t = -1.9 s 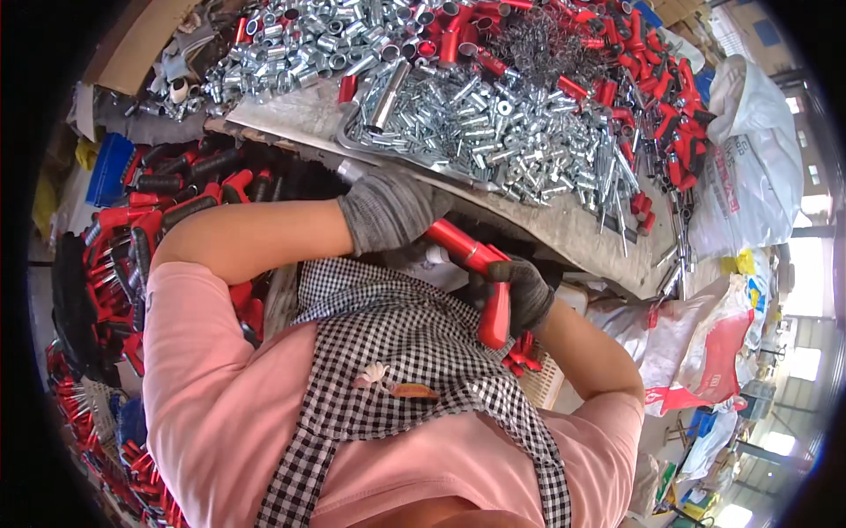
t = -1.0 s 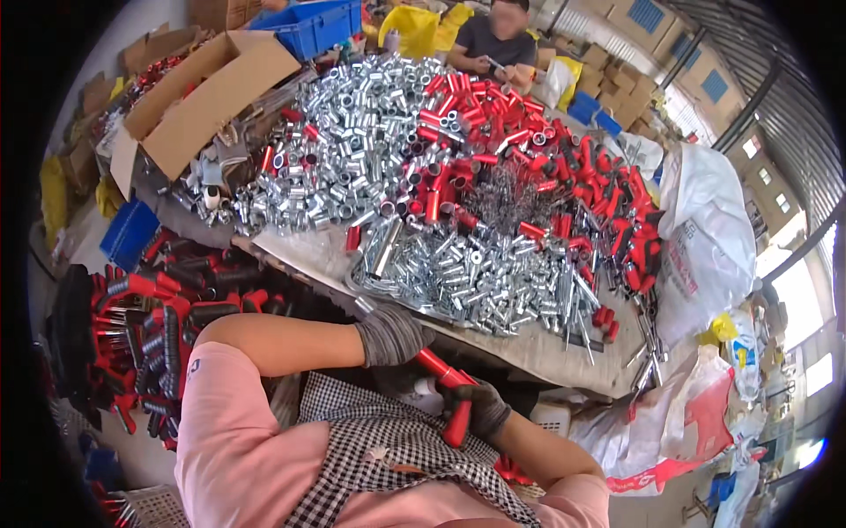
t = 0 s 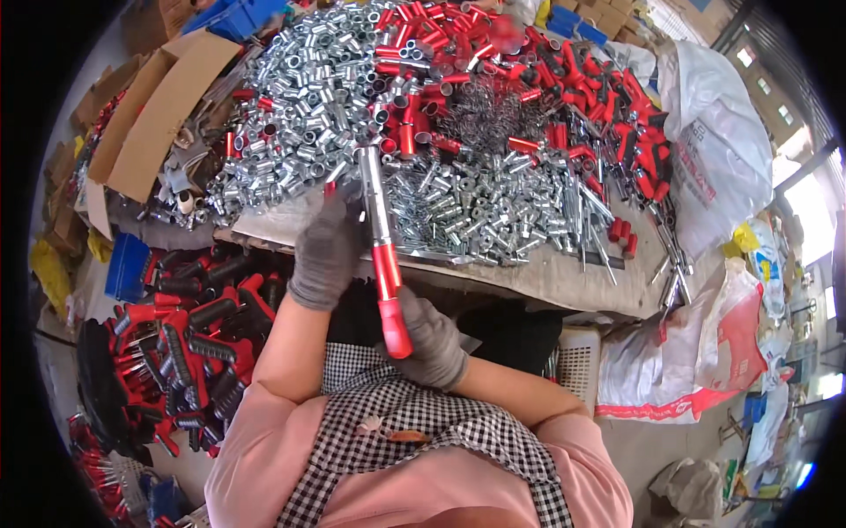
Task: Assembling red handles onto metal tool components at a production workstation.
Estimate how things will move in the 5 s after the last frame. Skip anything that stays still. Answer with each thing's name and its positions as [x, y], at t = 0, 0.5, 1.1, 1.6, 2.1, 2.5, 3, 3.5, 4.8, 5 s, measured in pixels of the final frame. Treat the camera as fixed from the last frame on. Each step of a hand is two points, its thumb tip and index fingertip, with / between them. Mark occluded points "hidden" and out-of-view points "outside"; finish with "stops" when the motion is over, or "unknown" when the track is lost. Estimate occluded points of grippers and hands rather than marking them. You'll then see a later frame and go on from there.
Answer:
red pistol-grip tool with steel barrel: [385, 264] [357, 332] [349, 329] [319, 319] [329, 316] [349, 323] [363, 335] [369, 334] [366, 342] [373, 339]
small steel nozzle: hidden hidden [382, 275] [355, 271] [368, 266] [393, 279] [415, 287] [436, 295] [434, 318] [406, 331]
short steel collar sleeve: hidden hidden hidden hidden hidden [351, 183] [385, 245] [420, 306] [419, 324] [398, 331]
left hand: [364, 193]/[361, 177] [398, 309]/[409, 305] [387, 315]/[399, 286] [355, 302]/[362, 255] [365, 291]/[375, 254] [385, 313]/[392, 271] [413, 337]/[423, 300] [417, 338]/[414, 314] [409, 353]/[423, 322] [406, 354]/[423, 307]
right hand: [385, 345]/[398, 286] [455, 235]/[457, 217] [387, 266]/[387, 264] [339, 267]/[322, 256] [307, 195]/[301, 178] [355, 192]/[347, 173] [406, 314]/[378, 296] [420, 330]/[398, 262] [414, 354]/[402, 310] [386, 379]/[349, 323]

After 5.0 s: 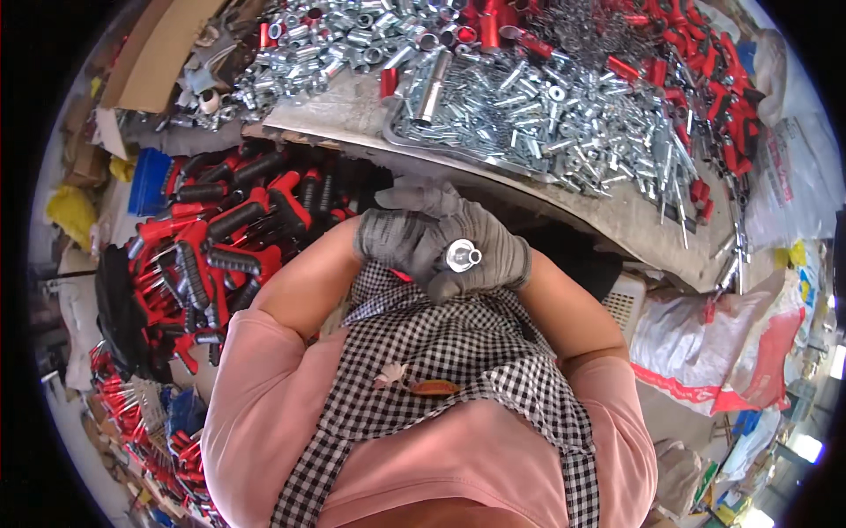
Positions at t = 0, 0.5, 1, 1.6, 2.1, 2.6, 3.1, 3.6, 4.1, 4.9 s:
red pistol-grip tool with steel barrel: [430, 261] [441, 223] [526, 255] [527, 268] [528, 271] [529, 274] [531, 279] [586, 299] [595, 361] [550, 312]
small steel nozzle: [472, 256] hidden hidden hidden hidden hidden [468, 225] [519, 177] [577, 298] hidden
short steel collar sleeve: [461, 255] [432, 194] hidden hidden hidden hidden [480, 237] [538, 279] [580, 311] hidden
left hand: [466, 283]/[494, 228] [446, 212]/[446, 191] [518, 241]/[527, 232] [528, 234]/[538, 239] [427, 208]/[458, 208] [473, 217]/[495, 218] [473, 205]/[480, 214] [599, 227]/[580, 250] [631, 272]/[667, 243] [550, 158]/[561, 131]
right hand: [441, 314]/[402, 241] [434, 265]/[451, 193] [525, 264]/[517, 256] [530, 247]/[520, 253] [464, 219]/[468, 200] [493, 253]/[485, 241] [567, 312]/[543, 287] [588, 305]/[547, 291] [584, 379]/[579, 363] [533, 317]/[547, 314]

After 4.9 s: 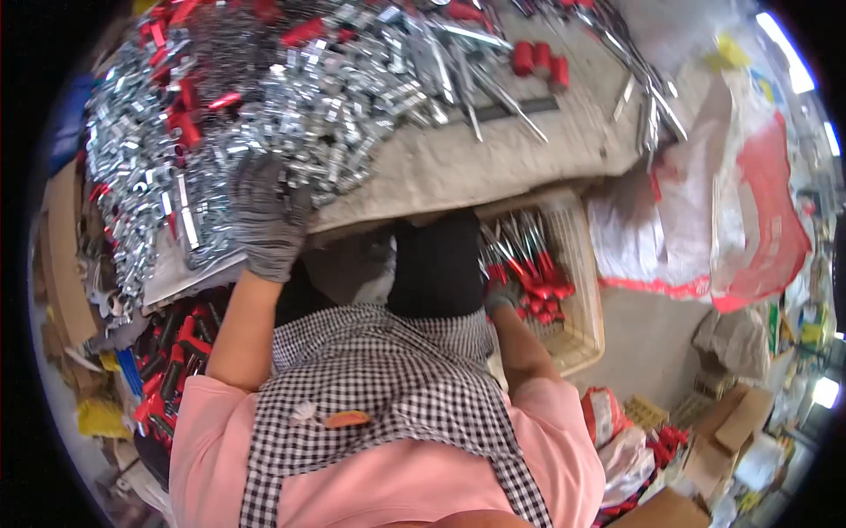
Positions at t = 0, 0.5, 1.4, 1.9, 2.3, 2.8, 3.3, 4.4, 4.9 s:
thin steel piston rod: hidden hidden [382, 161] [250, 257] [227, 287] [263, 267] [277, 275] [346, 209] [315, 246]
short steel bushing: hidden hidden hidden [191, 244] [205, 258] [248, 241] [255, 253] [321, 178] [269, 224]
left hand: [301, 186]/[280, 160] [300, 193]/[273, 170] [262, 266]/[240, 210] [201, 261]/[195, 227] [189, 280]/[171, 246] [181, 181]/[172, 155] [156, 241]/[165, 220] [221, 191]/[205, 164] [187, 268]/[179, 236]
right hand: [482, 289]/[498, 277] [488, 134]/[509, 110] [411, 148]/[402, 128] [255, 306]/[257, 260] [248, 297]/[247, 262] [263, 281]/[259, 253] [274, 293]/[276, 266] [351, 171]/[322, 194] [314, 267]/[308, 226]

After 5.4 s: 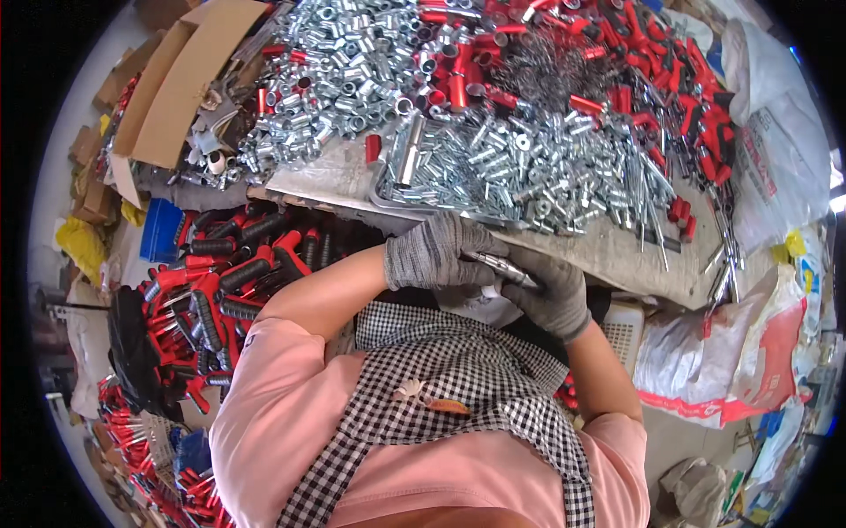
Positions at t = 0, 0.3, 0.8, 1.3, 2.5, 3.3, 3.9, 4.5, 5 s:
thin steel piston rod: [524, 279] [548, 269] [551, 277] [547, 291] [519, 270] hidden hidden hidden hidden
short steel bushing: [500, 265] [514, 242] [518, 251] [518, 275] hidden hidden hidden hidden hidden
long slotted steel tube: [410, 150] [416, 140] [452, 222] [454, 247] [455, 227] [469, 283] [495, 269] [491, 273] [487, 274]
left hand: [490, 283]/[512, 251] [440, 168]/[405, 127] [409, 230]/[419, 200] [430, 265]/[443, 228] [440, 221]/[423, 195] [472, 270]/[465, 271] [430, 152]/[433, 135] [481, 260]/[489, 243] [471, 259]/[481, 245]
right hand: [510, 283]/[514, 242] [528, 279]/[537, 256] [535, 288]/[543, 266] [539, 307]/[544, 283] [514, 284]/[522, 266] [468, 307]/[471, 280] [500, 291]/[509, 275] [483, 289]/[492, 265] [483, 291]/[491, 259]

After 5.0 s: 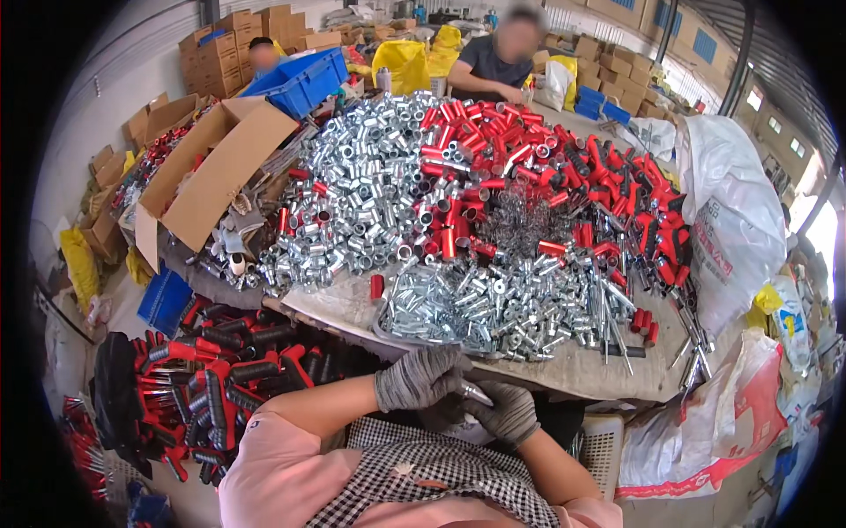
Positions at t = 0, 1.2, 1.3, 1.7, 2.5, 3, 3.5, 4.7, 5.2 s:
long slotted steel tube: [469, 391] [468, 400] [468, 399] [466, 397] [460, 417] [458, 406] [454, 416] [457, 372] [471, 363]
left hand: [456, 379]/[464, 367] [460, 372]/[462, 361] [460, 372]/[462, 359] [446, 386]/[454, 365] [452, 425]/[457, 405] [446, 418]/[451, 393] [442, 426]/[455, 406] [445, 361]/[456, 344] [385, 280]/[373, 264]
right hand: [466, 405]/[472, 380] [458, 419]/[473, 389] [461, 418]/[475, 387] [459, 413]/[475, 387] [453, 429]/[465, 405] [473, 421]/[477, 384] [470, 432]/[467, 401] [474, 398]/[472, 367] [479, 394]/[478, 370]

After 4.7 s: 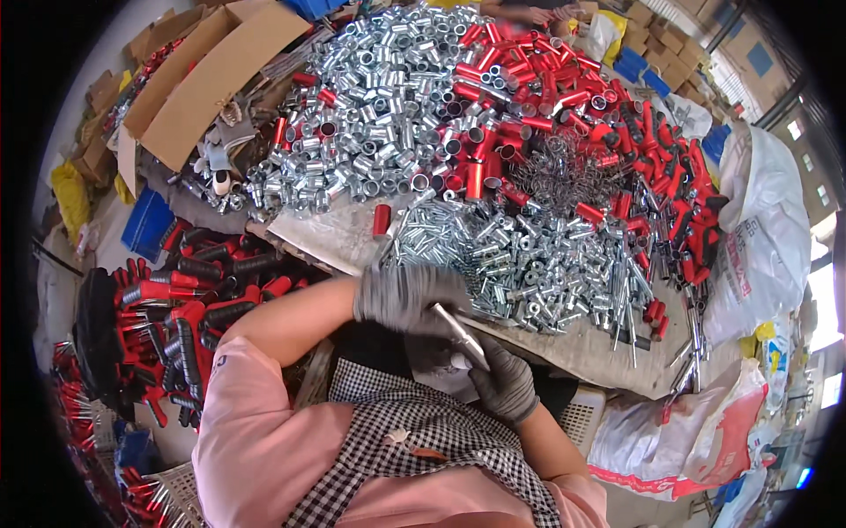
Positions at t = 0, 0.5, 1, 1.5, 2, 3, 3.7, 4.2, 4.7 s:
long slotted steel tube: [461, 335] [477, 328] [468, 333] [476, 340] [456, 348] [433, 345] [464, 378] [474, 402] [472, 410]
red metal sleeve: [382, 219] [387, 212] [391, 205] [426, 245] [430, 295] [439, 301] [482, 344] [504, 375] [501, 387]
left hand: [452, 328]/[468, 310] [390, 212]/[379, 192] [373, 201]/[397, 183] [406, 244]/[427, 209] [431, 303]/[436, 274] [430, 311]/[448, 284] [474, 372]/[481, 355] [496, 407]/[499, 401] [499, 414]/[497, 411]
right hand: [475, 368]/[478, 333] [482, 368]/[483, 335] [477, 380]/[471, 346] [482, 389]/[476, 355] [469, 390]/[467, 355] [437, 369]/[427, 347] [458, 405]/[456, 394] [523, 360]/[512, 343] [522, 380]/[510, 360]

